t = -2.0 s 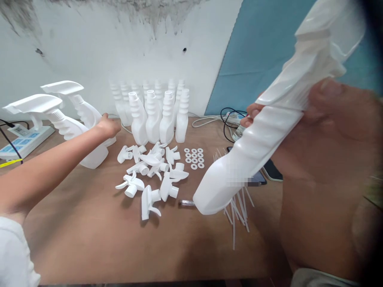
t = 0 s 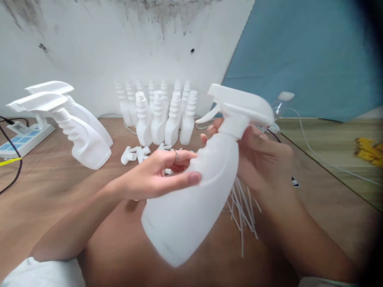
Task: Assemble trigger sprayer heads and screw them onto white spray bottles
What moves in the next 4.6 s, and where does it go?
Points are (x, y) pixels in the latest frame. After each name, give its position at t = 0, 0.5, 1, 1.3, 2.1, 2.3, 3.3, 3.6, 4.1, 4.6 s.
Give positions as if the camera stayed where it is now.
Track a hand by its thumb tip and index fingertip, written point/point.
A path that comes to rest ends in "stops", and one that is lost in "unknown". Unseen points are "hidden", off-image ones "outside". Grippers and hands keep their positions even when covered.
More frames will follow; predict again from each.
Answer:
white plastic bottle: (191, 199) (125, 137) (119, 114) (125, 119) (130, 123) (131, 124) (130, 124) stops
white trigger sprayer head: (241, 108) (282, 89) (315, 73) (312, 73) (263, 105) (270, 98) (266, 98) (230, 128) (182, 150) (164, 142)
thin white dip tube: hidden hidden (279, 161) (278, 161) (248, 156) hidden hidden hidden hidden hidden
clear-handled screwdriver: (203, 209) (203, 209) (203, 209) (203, 209) (203, 209) (203, 209) (203, 209) (203, 209) (203, 209) (196, 203)
left hand: (200, 174)/(206, 169) (125, 115)/(120, 106) (120, 113)/(106, 104) (126, 118)/(116, 109) (128, 121)/(119, 112) (129, 122)/(120, 113) (130, 122)/(119, 112) (140, 105)/(144, 108) (180, 141)/(186, 150) (163, 126)/(171, 140)

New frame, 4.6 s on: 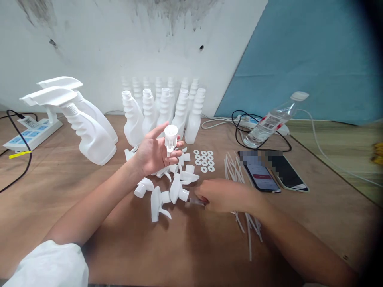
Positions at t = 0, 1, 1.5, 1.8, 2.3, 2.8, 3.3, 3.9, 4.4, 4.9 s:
white trigger sprayer head: (171, 140) (177, 155) (179, 155) (180, 157) (178, 157) (176, 156) (172, 154) (175, 155) (174, 155) (178, 159)
clear-handled screwdriver: (200, 203) (226, 165) (226, 172) (215, 180) (226, 163) (230, 162) (215, 191) (196, 192) (200, 192) (205, 193)
left hand: (170, 124)/(178, 139) (184, 143)/(175, 153) (187, 146)/(177, 152) (189, 145)/(176, 152) (188, 145)/(175, 154) (186, 144)/(176, 155) (180, 139)/(174, 153) (178, 142)/(180, 160) (177, 141)/(180, 159) (184, 146)/(183, 163)
right hand: (212, 201)/(208, 206) (208, 167)/(224, 171) (209, 169)/(217, 176) (203, 174)/(213, 185) (208, 161)/(216, 168) (214, 158)/(224, 165) (199, 186)/(213, 200) (187, 192)/(210, 215) (190, 189)/(212, 211) (194, 189)/(216, 213)

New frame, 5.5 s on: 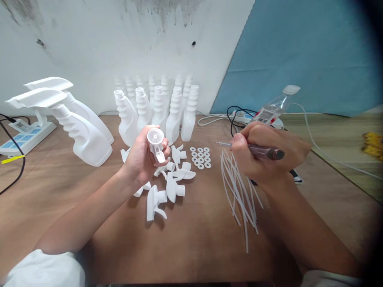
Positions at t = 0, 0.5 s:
left hand: (161, 128)/(159, 141) (164, 144)/(159, 143)

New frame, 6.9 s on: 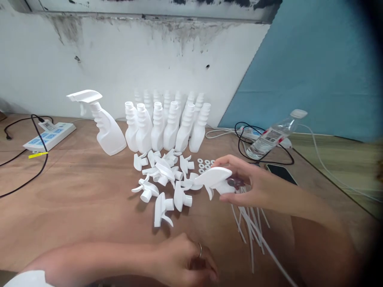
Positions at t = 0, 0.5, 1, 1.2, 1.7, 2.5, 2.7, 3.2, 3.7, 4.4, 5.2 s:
clear-handled screwdriver: (237, 184) (274, 162) (220, 206) (210, 213) (213, 226) (258, 171) (266, 168) (230, 207) (224, 224) (229, 228) (224, 235)
white trigger sprayer head: (215, 180) (240, 155) (198, 218) (192, 227) (186, 222) (192, 240) (189, 231) (183, 225) (181, 217) (185, 221) (183, 225)
thin white dip tube: (269, 251) (300, 238) (292, 248) (265, 257) (266, 235) (268, 211) (278, 220) stops
left hand: (210, 281)/outside outside/(211, 285) (185, 256)/(200, 217) (195, 239)/(202, 226) (198, 240)/(194, 219) (195, 251)/(196, 235) (191, 240)/(192, 231) (181, 209)/(187, 233) (181, 206)/(182, 229) (185, 210)/(183, 228) (183, 211)/(184, 238)
right hand: (220, 196)/(212, 174) (245, 170)/(246, 151) (205, 220)/(194, 210) (204, 241)/(195, 212) (200, 228)/(206, 241) (246, 162)/(244, 170) (263, 160)/(249, 163) (237, 197)/(229, 205) (222, 220)/(215, 221) (223, 219)/(217, 228) (228, 222)/(223, 230)

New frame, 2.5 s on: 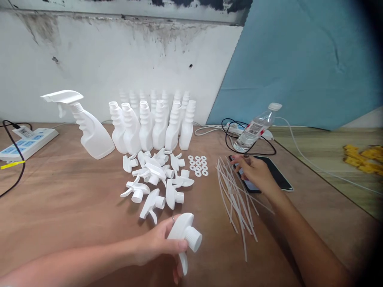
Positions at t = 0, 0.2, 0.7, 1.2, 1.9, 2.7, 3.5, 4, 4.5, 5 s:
clear-handled screwdriver: (244, 162) (250, 157) (218, 197) (214, 215) (219, 218) (214, 225) (226, 245) (211, 218) (204, 216) (244, 175)
white trigger sprayer head: (184, 235) (181, 227) (175, 222) (174, 214) (177, 218) (175, 221) (179, 228) (174, 225) stops
thin white dip tube: (257, 199) (267, 207) (267, 207) (267, 207) (267, 207) (267, 207) (267, 207) (267, 207) (267, 207) hidden
small white ring washer: hidden hidden hidden hidden hidden hidden hidden hidden (181, 217) (220, 174)
left hand: (187, 246)/(189, 230) (183, 236)/(185, 226) (173, 205)/(180, 230) (173, 203)/(174, 226) (177, 207)/(175, 224) (175, 207)/(177, 235) (179, 212)/(175, 241) (175, 209)/(178, 240) stops
right hand: (233, 154)/(232, 162) (247, 150)/(236, 154) (225, 186)/(218, 196) (212, 211)/(205, 213) (213, 210)/(209, 220) (217, 212)/(213, 221) (215, 233)/(216, 240) (214, 204)/(216, 213) (206, 202)/(207, 213) (241, 166)/(241, 176)

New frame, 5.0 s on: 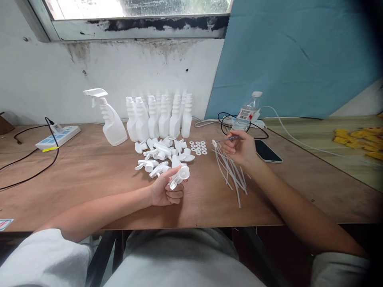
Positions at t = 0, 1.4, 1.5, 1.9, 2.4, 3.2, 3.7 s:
clear-handled screwdriver: (231, 139) (217, 145) (216, 146) (214, 148) (213, 149) (211, 148) (220, 145)
white trigger sprayer head: (180, 175) (130, 144) (131, 146) (130, 148) (128, 149) (127, 154) (128, 155)
small white ring washer: (214, 143) (209, 156) stops
left hand: (180, 167)/(183, 182) (134, 142)/(130, 150) (136, 144)/(131, 149) (135, 145)/(128, 153) (133, 146)/(125, 154) (128, 150)/(120, 161) (129, 149)/(121, 160)
right hand: (228, 132)/(229, 139) (206, 143)/(208, 150) (206, 144)/(207, 150) (203, 146)/(204, 151) (202, 147)/(203, 151) (202, 147)/(201, 150) (214, 141)/(213, 149)

